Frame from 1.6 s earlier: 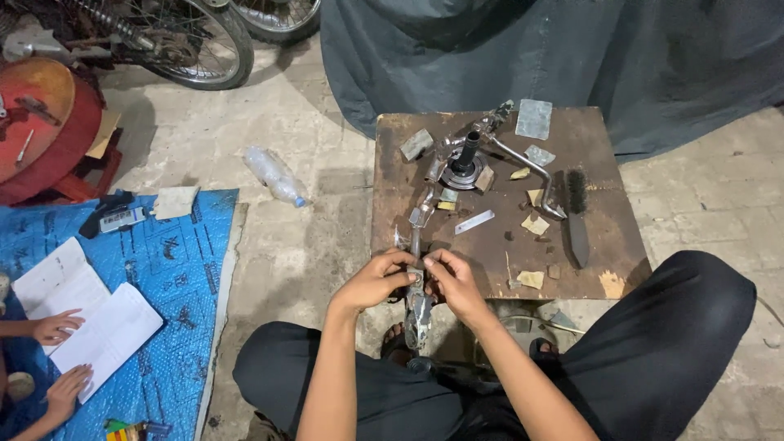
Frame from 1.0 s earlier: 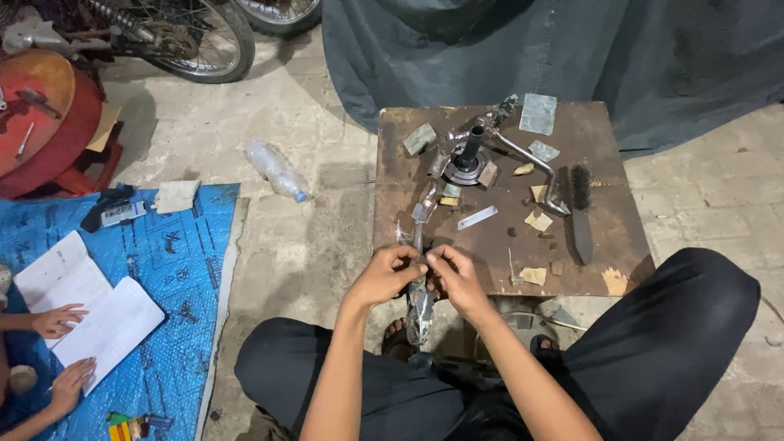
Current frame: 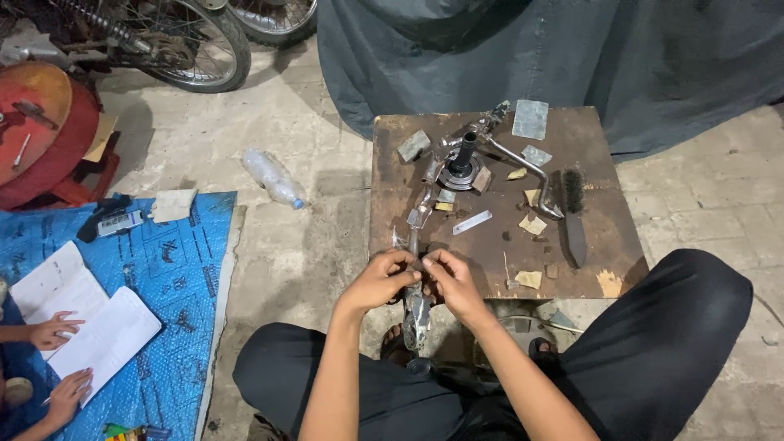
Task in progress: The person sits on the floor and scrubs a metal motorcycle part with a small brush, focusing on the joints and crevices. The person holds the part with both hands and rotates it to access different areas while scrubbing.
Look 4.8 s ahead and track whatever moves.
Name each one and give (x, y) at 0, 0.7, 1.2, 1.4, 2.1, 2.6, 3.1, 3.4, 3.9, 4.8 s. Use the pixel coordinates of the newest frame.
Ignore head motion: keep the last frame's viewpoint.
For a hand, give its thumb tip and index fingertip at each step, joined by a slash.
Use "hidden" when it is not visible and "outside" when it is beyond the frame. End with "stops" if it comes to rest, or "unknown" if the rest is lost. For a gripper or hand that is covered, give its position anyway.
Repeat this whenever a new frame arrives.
small dark sandpaper piece: (419, 263) (419, 263) (418, 264) (419, 264) (419, 275) (425, 281) (425, 274) stops
right hand: (426, 259)/(423, 266) (426, 258)/(423, 265) (426, 259)/(423, 265) (428, 260)/(424, 264) (416, 289)/(422, 276) (428, 285)/(433, 274) (431, 279)/(430, 270) (427, 274)/(426, 270) (435, 271)/(431, 266) (430, 277)/(429, 272)

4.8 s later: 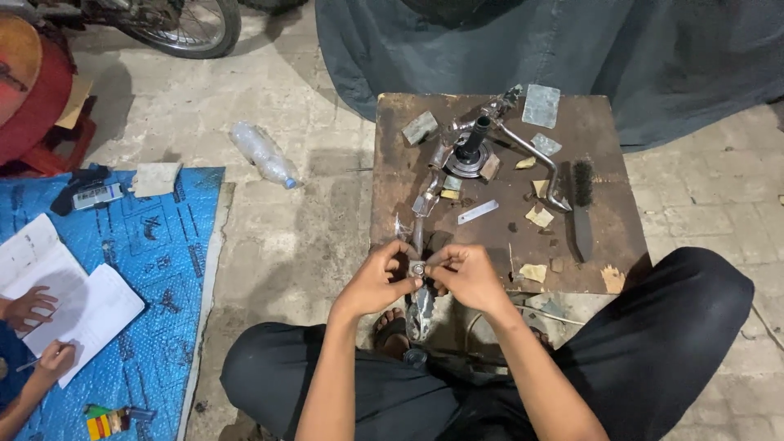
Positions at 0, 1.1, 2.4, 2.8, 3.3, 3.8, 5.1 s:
small dark sandpaper piece: (426, 267) (427, 268) (423, 264) (425, 263) (424, 250) (421, 252) (417, 254)
right hand: (431, 271)/(429, 266) (432, 270)/(430, 268) (429, 267)/(429, 257) (429, 265)/(427, 257) (428, 256)/(425, 252) stops

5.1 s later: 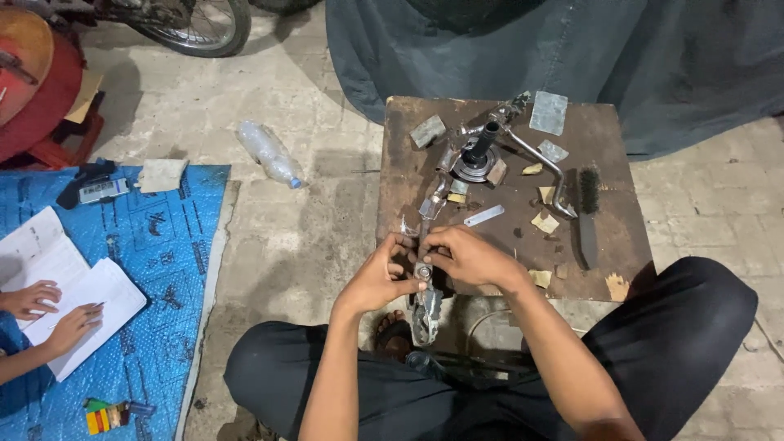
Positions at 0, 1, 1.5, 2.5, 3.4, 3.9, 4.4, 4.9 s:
left hand: (425, 290)/(414, 250) (426, 294)/(417, 253) (427, 292)/(419, 251) (423, 294)/(418, 254) (420, 294)/(421, 262) stops

